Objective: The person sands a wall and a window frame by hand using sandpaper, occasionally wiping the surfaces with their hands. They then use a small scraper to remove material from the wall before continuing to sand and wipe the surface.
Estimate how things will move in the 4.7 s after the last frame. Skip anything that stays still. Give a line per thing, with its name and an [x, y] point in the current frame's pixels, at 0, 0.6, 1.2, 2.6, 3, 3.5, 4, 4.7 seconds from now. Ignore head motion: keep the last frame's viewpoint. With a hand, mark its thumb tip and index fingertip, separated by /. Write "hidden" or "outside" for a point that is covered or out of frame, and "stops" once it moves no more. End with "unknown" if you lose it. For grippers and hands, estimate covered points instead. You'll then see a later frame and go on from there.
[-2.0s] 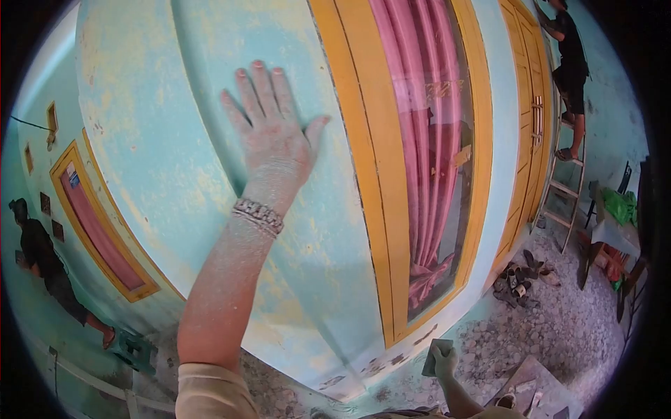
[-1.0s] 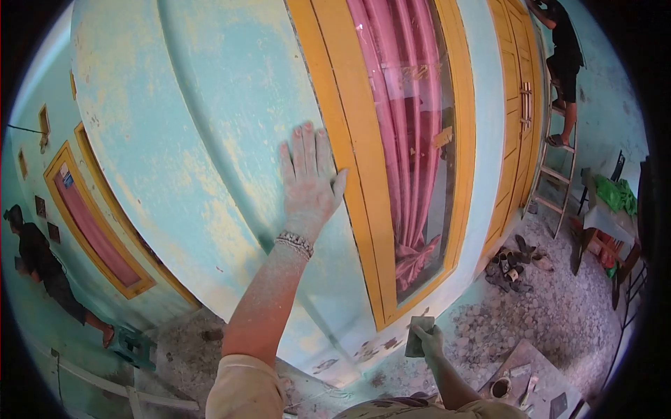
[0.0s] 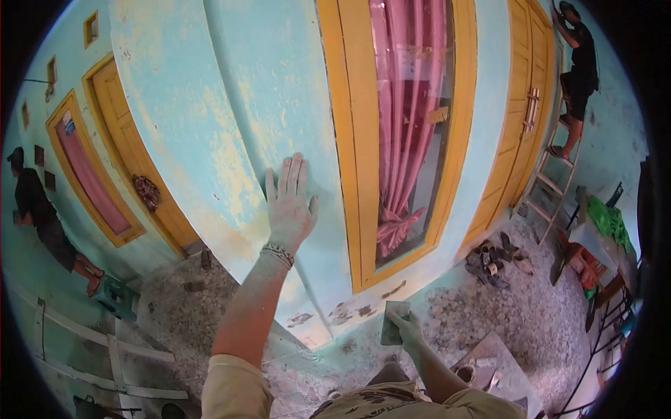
folded gray sandpaper sheet: [394, 323] [425, 227] [323, 61] [307, 81] [261, 35] [243, 22] [245, 2] [254, 15]
left hand: [315, 196]/[304, 160] [311, 45]/[295, 13] [286, 54]/[286, 38] [274, 80]/[259, 57] [289, 130]/[271, 105] [305, 174]/[289, 151] [320, 208]/[305, 184] [314, 215]/[300, 187]
right hand: [391, 313]/[393, 311] [421, 216]/[423, 214] [311, 64]/[334, 56] [285, 70]/[313, 53] [245, 31]/[246, 12] [226, 14]/outside outside [238, 16]/outside

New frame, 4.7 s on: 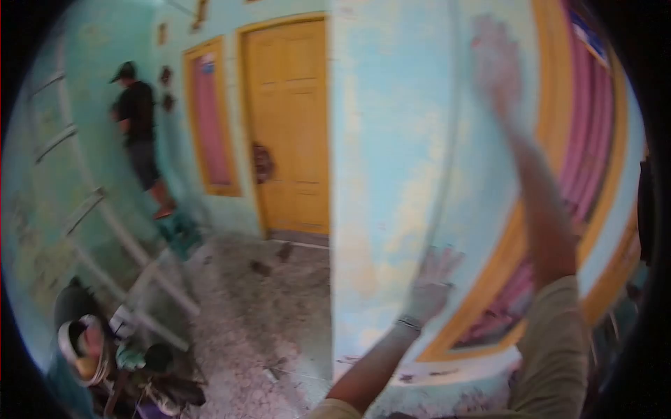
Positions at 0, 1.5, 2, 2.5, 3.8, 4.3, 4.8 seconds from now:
folded gray sandpaper sheet: [491, 54] [471, 269] [483, 236] hidden hidden hidden [406, 350]
left hand: [450, 285]/[453, 253] [434, 327]/[438, 303] [417, 347]/[422, 323] [404, 352]/[406, 338] [475, 290]/[471, 265] [456, 306]/[458, 288] [416, 358]/[415, 349]
right hand: [476, 46]/[479, 23] [462, 271]/[476, 250] [474, 227]/[487, 205] [487, 192]/[499, 171] [482, 297]/[481, 291] [477, 311]/[485, 299] [464, 331]/[471, 326]

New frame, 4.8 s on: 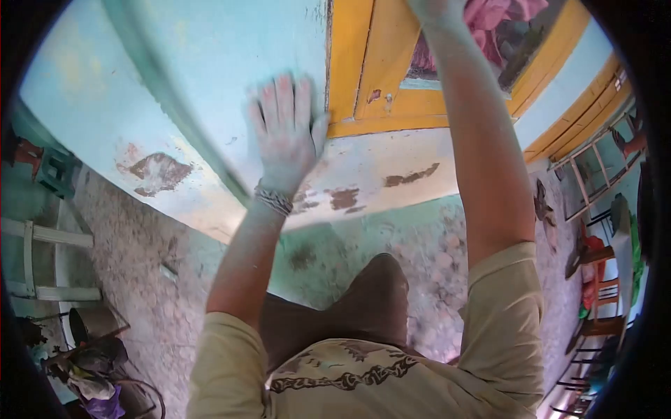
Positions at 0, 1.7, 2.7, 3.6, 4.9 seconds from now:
folded gray sandpaper sheet: [281, 96] hidden [294, 126] hidden hidden

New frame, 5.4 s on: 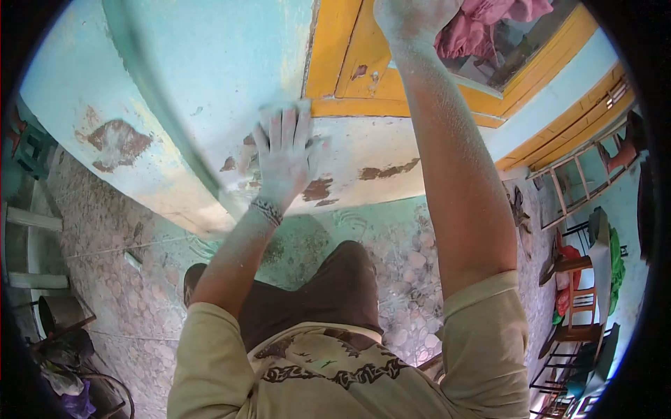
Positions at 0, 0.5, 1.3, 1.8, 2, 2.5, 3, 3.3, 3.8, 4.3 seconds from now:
folded gray sandpaper sheet: [285, 122] [276, 72] outside outside outside outside outside outside outside outside

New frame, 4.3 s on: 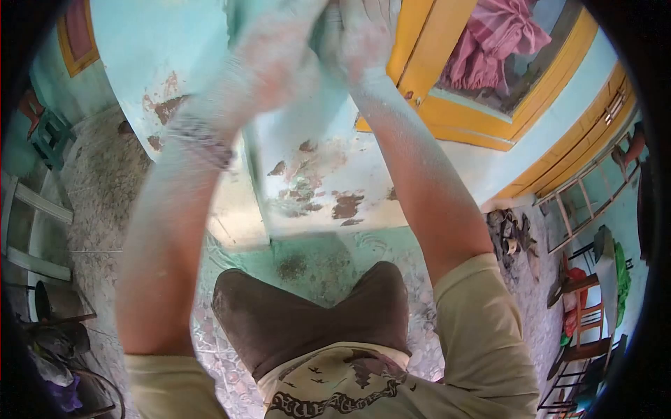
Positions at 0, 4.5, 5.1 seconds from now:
folded gray sandpaper sheet: [341, 19] hidden [349, 222]

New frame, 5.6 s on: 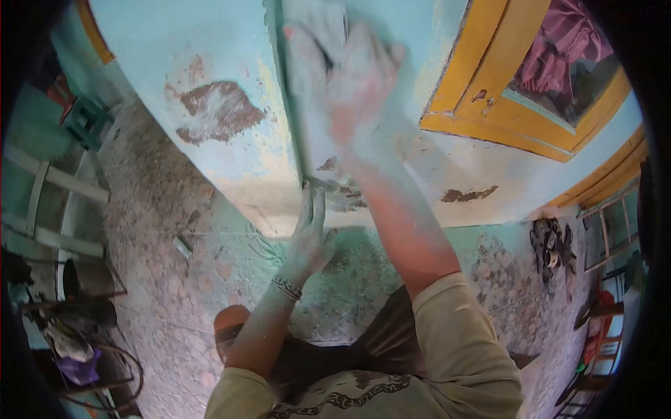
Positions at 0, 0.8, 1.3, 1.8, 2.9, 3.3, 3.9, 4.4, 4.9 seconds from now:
folded gray sandpaper sheet: [323, 34] [325, 136] [331, 103] [335, 104] [317, 183] [317, 185] [322, 158] [337, 143] [336, 146]
left hand: [334, 229]/[318, 187] [312, 226]/[308, 208] [311, 224]/[307, 209] [306, 219]/[303, 206] [292, 198]/[292, 195] [285, 199]/[288, 190] [289, 200]/[288, 189] [295, 203]/[292, 190] [328, 212]/[312, 193]
right hand: [293, 47]/[329, 60] [312, 128]/[323, 126] [313, 116]/[331, 119] [314, 119]/[330, 126] [311, 171]/[323, 170] [312, 176]/[321, 174] [312, 148]/[324, 149] [327, 123]/[345, 127] [333, 132]/[347, 132]

